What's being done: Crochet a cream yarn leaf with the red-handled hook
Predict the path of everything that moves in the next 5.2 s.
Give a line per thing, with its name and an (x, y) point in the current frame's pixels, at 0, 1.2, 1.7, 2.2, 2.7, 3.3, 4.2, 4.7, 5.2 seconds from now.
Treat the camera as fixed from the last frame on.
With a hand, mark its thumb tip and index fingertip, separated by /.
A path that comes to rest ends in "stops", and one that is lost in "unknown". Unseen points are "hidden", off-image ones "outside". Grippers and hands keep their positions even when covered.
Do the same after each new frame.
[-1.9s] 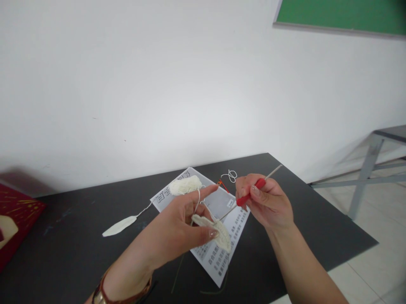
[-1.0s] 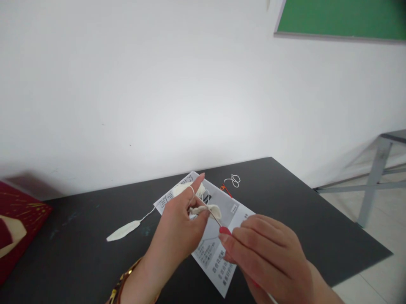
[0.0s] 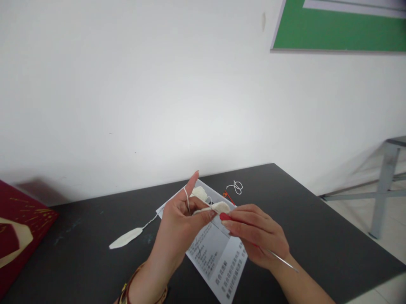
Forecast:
red-handled crochet hook: (237, 225) (258, 205) (245, 195) (240, 196) (239, 198) (230, 225) (251, 212) (255, 213) (236, 200)
cream crocheted leaf with wire: (217, 208) (213, 224) (219, 219) (215, 206) (216, 212) (213, 207) (212, 232) (208, 243) (214, 213)
left hand: (219, 208)/(196, 174) (213, 223)/(210, 186) (217, 219)/(212, 187) (216, 208)/(211, 180) (217, 209)/(210, 181) (217, 207)/(208, 183) (211, 230)/(216, 195) (209, 239)/(221, 207) (215, 212)/(217, 189)
right hand: (234, 234)/(226, 227) (251, 207)/(242, 210) (243, 189)/(239, 195) (238, 189)/(232, 193) (236, 193)/(231, 194) (227, 231)/(218, 222) (251, 212)/(244, 210) (254, 214)/(247, 214) (233, 195)/(229, 196)

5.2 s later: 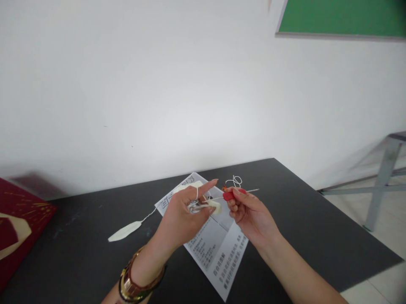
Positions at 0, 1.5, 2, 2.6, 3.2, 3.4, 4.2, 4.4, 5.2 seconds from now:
red-handled crochet hook: (235, 194) (252, 201) (253, 201) (233, 196) (236, 196) (238, 195) (241, 201) (245, 201) (264, 206)
cream crocheted leaf with wire: (212, 207) (211, 228) (210, 238) (219, 216) (219, 212) (218, 212) (221, 223) (223, 231) (220, 237)
left hand: (214, 206)/(216, 183) (210, 225)/(217, 189) (210, 239)/(221, 205) (224, 214)/(219, 184) (220, 210)/(215, 180) (218, 210)/(211, 178) (220, 220)/(216, 186) (224, 227)/(220, 191) (221, 231)/(218, 196)
right hand: (232, 189)/(228, 190) (253, 200)/(246, 201) (252, 197)/(246, 201) (232, 191)/(228, 193) (235, 189)/(230, 192) (237, 190)/(231, 192) (242, 196)/(236, 201) (247, 194)/(241, 202) (263, 207)/(255, 213)

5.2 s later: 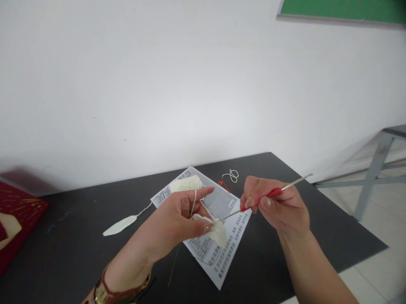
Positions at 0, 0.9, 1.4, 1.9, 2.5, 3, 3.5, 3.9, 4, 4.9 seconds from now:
red-handled crochet hook: (262, 199) (238, 212) (226, 223) (240, 225) (233, 177) (233, 179) (237, 200) (245, 188) (246, 190) (231, 183)
cream crocheted leaf with wire: (216, 231) (213, 192) (205, 192) (204, 194) (205, 198) (208, 187) (205, 187) (205, 206) (204, 211) (209, 197)
left hand: (217, 224)/(215, 189) (209, 190)/(191, 165) (204, 194)/(202, 194) (202, 193)/(201, 175) (204, 198)/(207, 191) (207, 189)/(204, 192) (203, 188)/(200, 167) (201, 206)/(205, 174) (200, 210)/(206, 177) (205, 200)/(209, 180)
right hand: (261, 200)/(252, 206) (235, 215)/(225, 209) (221, 228)/(214, 219) (234, 224)/(220, 219) (232, 170)/(228, 177) (230, 174)/(225, 175) (227, 201)/(219, 198) (244, 190)/(237, 187) (246, 192)/(239, 190) (228, 178)/(223, 180)

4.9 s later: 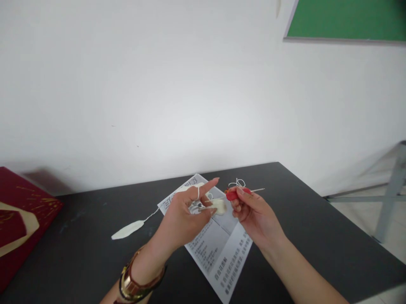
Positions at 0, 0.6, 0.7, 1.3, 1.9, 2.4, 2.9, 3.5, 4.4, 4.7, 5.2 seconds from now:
red-handled crochet hook: (239, 193) (238, 219) (247, 208) (258, 208) (250, 202) (265, 200) (264, 195) (265, 200) (260, 197) stops
cream crocheted leaf with wire: (216, 206) (218, 201) (217, 209) (211, 237) (211, 245) (217, 240) (220, 214) stops
left hand: (213, 209)/(216, 189) (218, 203)/(215, 181) (216, 209)/(217, 186) (206, 236)/(222, 201) (208, 245)/(222, 214) (214, 240)/(222, 211) (219, 213)/(221, 203) (219, 212)/(222, 205) (217, 211)/(216, 180) (217, 212)/(217, 184) (219, 213)/(218, 203)
right hand: (236, 188)/(230, 190) (231, 218)/(226, 212) (236, 209)/(232, 205) (258, 209)/(250, 208) (252, 197)/(248, 204) (267, 197)/(261, 201) (264, 190)/(259, 194) (266, 196)/(258, 199) (260, 192)/(254, 195) stops

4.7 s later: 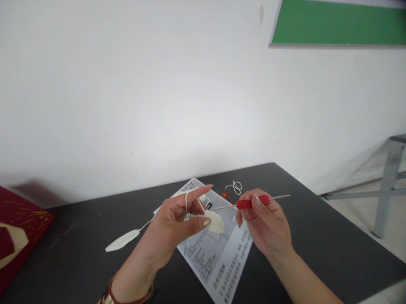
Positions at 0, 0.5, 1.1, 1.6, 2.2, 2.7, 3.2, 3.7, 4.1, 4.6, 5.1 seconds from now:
left hand: (210, 219)/(210, 189) (212, 219)/(212, 209) (212, 219)/(212, 209) (213, 217)/(212, 206) (213, 217)/(212, 206) (213, 218)/(212, 206) (213, 218)/(213, 207) stops

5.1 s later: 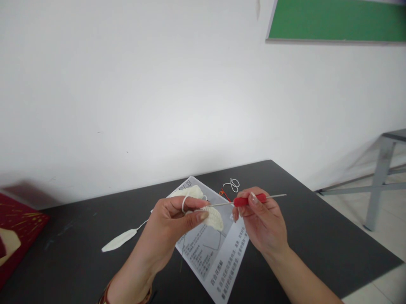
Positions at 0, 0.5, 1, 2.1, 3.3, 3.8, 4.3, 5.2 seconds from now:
red-handled crochet hook: (250, 200) (243, 200) (237, 202) (251, 202) (253, 204) (254, 206) stops
left hand: (209, 213)/(208, 207) (208, 211)/(207, 195) (206, 205)/(200, 177) (210, 213)/(208, 207) stops
right hand: (250, 195)/(245, 197) (244, 196)/(238, 196) (239, 197)/(232, 196) (254, 197)/(249, 201) (256, 201)/(250, 202) (256, 202)/(251, 203) (258, 203)/(252, 204) (256, 204)/(249, 205)

